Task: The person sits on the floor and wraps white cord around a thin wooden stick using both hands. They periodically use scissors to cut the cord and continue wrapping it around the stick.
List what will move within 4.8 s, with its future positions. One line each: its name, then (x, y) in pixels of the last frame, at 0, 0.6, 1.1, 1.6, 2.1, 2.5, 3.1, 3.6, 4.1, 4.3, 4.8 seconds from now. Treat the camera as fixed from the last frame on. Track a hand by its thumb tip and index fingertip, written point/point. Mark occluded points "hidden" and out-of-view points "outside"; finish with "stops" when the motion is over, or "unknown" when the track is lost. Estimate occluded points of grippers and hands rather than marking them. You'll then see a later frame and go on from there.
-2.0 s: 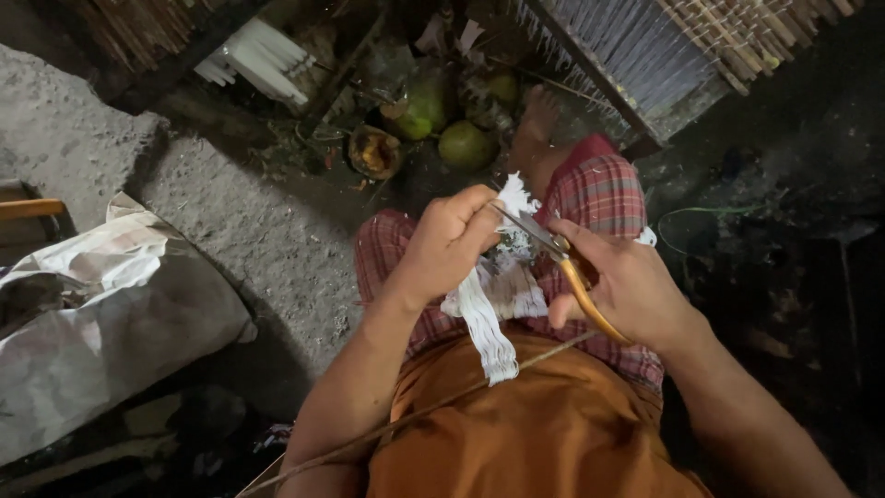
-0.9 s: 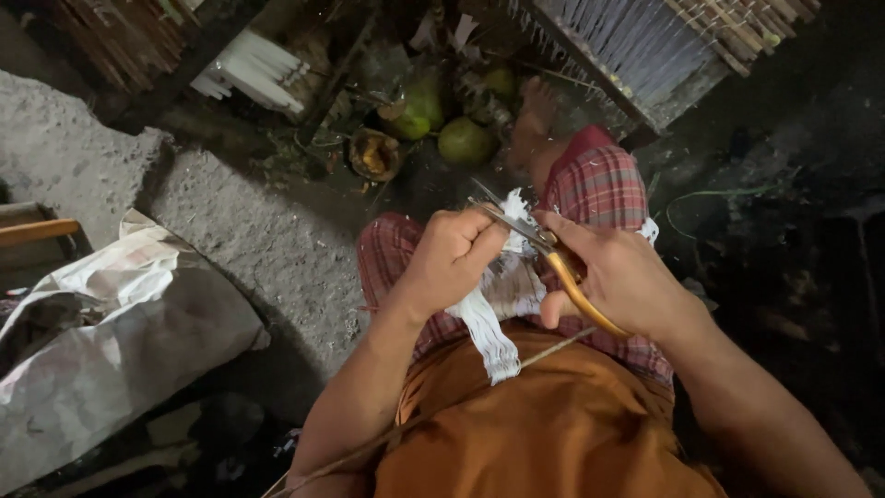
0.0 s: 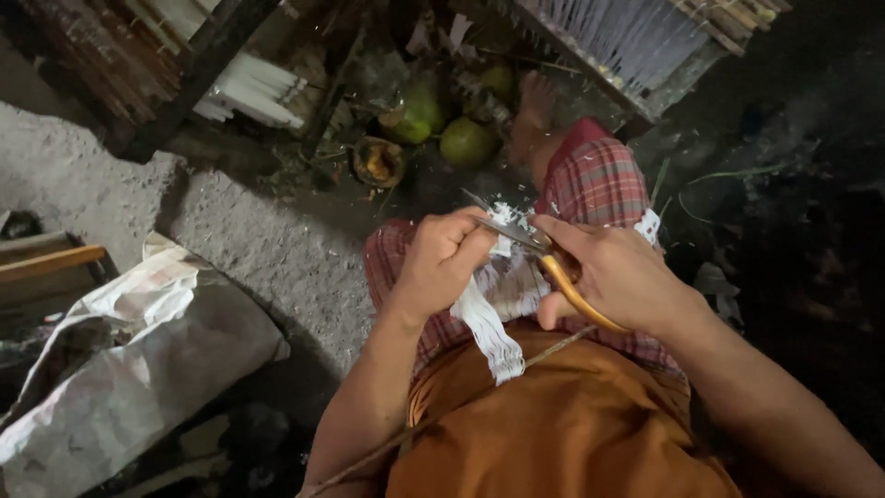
scissors with yellow handles: (546, 257) (541, 256) (542, 255) (546, 260) (544, 258) (545, 261) (545, 268) (547, 271) (613, 247) outside (683, 325)
bundle of white cord loops: (478, 315) (478, 309) (480, 307) (480, 309) (481, 306) (484, 306) (484, 308) (485, 310) (491, 311) (495, 317) (545, 314)
left hand: (494, 230)/(487, 259) (488, 229)/(478, 261) (486, 231)/(484, 256) (491, 232)/(487, 257) (494, 227)/(486, 256) (489, 229)/(489, 251) (494, 232)/(485, 261) (496, 233)/(477, 264) (511, 258)/(515, 262) (515, 272)/(507, 288) (595, 257)/(595, 272)
right hand: (534, 334)/(538, 222) (530, 331)/(533, 231) (529, 331)/(532, 238) (533, 333)/(534, 243) (533, 332)/(535, 239) (529, 329)/(537, 247) (528, 341)/(536, 251) (531, 346)/(534, 262) (586, 287)/(626, 232) (803, 244)/outside (663, 394)/(675, 293)

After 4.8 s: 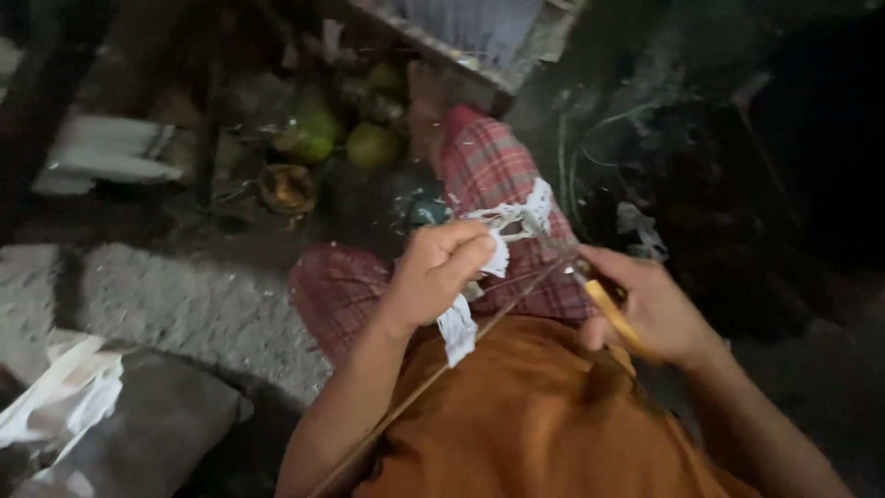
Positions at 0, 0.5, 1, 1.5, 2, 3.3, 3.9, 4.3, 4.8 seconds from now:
scissors with yellow handles: (588, 282) (540, 273) (549, 265) outside hidden hidden hidden hidden hidden
thin wooden stick: (422, 390) (422, 390) (422, 390) (485, 331) (449, 358) (212, 311) (280, 242) (270, 252) (275, 259)
bundle of white cord loops: (458, 311) (450, 325) (455, 319) (471, 324) (476, 317) (329, 233) (354, 214) stops
left hand: (489, 241)/(494, 256) (496, 252)/(482, 282) (486, 250)/(485, 269) (512, 304)/(476, 306) (513, 295)/(481, 300) (307, 247)/(310, 257) (313, 223)/(312, 239) (337, 218)/(305, 274) (333, 218)/(315, 264)
right hand: (585, 354)/(575, 253) (531, 351)/(517, 251) (537, 329)/(532, 238) outside (657, 232)/(654, 189) (473, 132)/(480, 106) (357, 205)/(379, 206) (369, 200)/(367, 194) (384, 187)/(379, 181)

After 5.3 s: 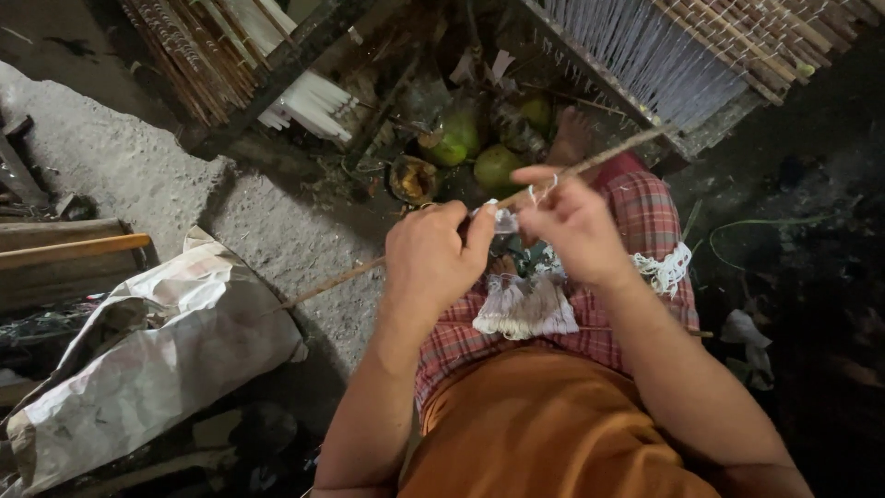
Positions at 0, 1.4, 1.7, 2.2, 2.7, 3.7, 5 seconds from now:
thin wooden stick: (463, 221) (461, 224) (462, 225) (461, 226) (462, 226) (455, 230) (415, 245)
bundle of white cord loops: (503, 219) (501, 220) (509, 220) (506, 220) (505, 227) (501, 222) (482, 217)
left hand: (494, 215)/(464, 242) (507, 216)/(462, 245) (505, 215)/(464, 247) (493, 218)/(464, 243) (511, 217)/(461, 248) (507, 220)/(458, 249) (470, 219)/(437, 262)
right hand: (525, 198)/(526, 183) (508, 216)/(507, 219) (523, 199)/(519, 215) (531, 188)/(530, 208) (510, 222)/(515, 214) (509, 217)/(513, 211) (530, 200)/(526, 208)

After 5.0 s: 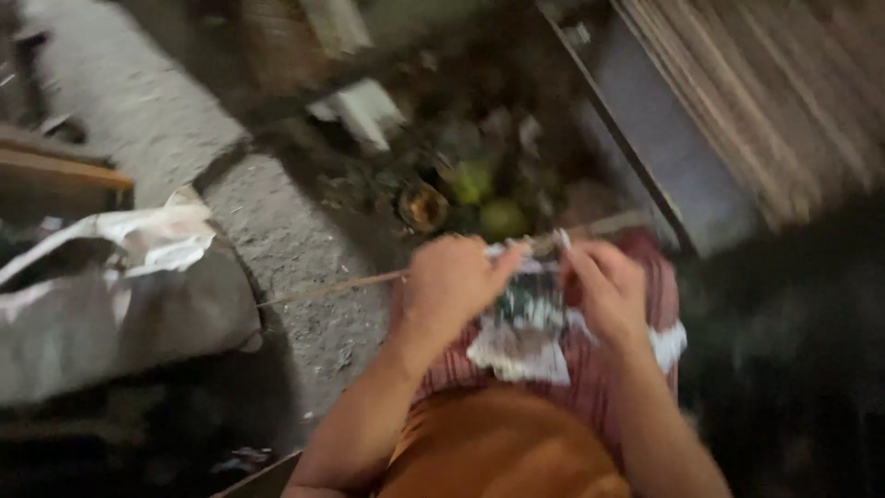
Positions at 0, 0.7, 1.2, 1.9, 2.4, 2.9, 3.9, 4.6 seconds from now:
thin wooden stick: (456, 260) (402, 286) (396, 301) (351, 319) (499, 259) (495, 252) (425, 156) (447, 195)
bundle of white cord loops: (526, 252) (469, 300) (452, 327) (503, 296) (538, 274) (553, 269) (494, 220) (472, 226)
left hand: (523, 249)/(473, 281) (456, 283)/(424, 317) (442, 306)/(430, 328) (391, 326)/(409, 324) (536, 260)/(479, 293) (544, 249)/(499, 263) (454, 149)/(453, 156) (476, 180)/(471, 186)

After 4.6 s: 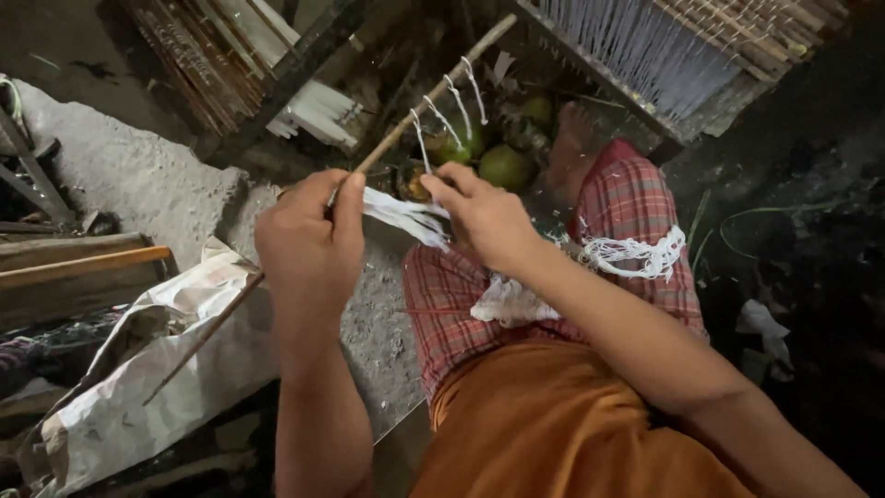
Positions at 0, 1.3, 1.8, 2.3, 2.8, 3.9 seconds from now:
thin wooden stick: (332, 201) (391, 242) (405, 217) (411, 219) (420, 217) (407, 225)
bundle of white cord loops: (398, 212) (436, 230) (427, 236) (436, 225) (431, 231) (430, 236)
left hand: (352, 176)/(357, 182) (421, 216)/(415, 221) (408, 224)/(392, 258) (420, 222)/(394, 263) (434, 225)/(394, 257) (417, 220)/(387, 272)
right hand: (450, 212)/(429, 184) (437, 194)/(436, 211) (424, 223)/(425, 218) (456, 192)/(450, 199) (437, 210)/(438, 225) (445, 211)/(446, 227)

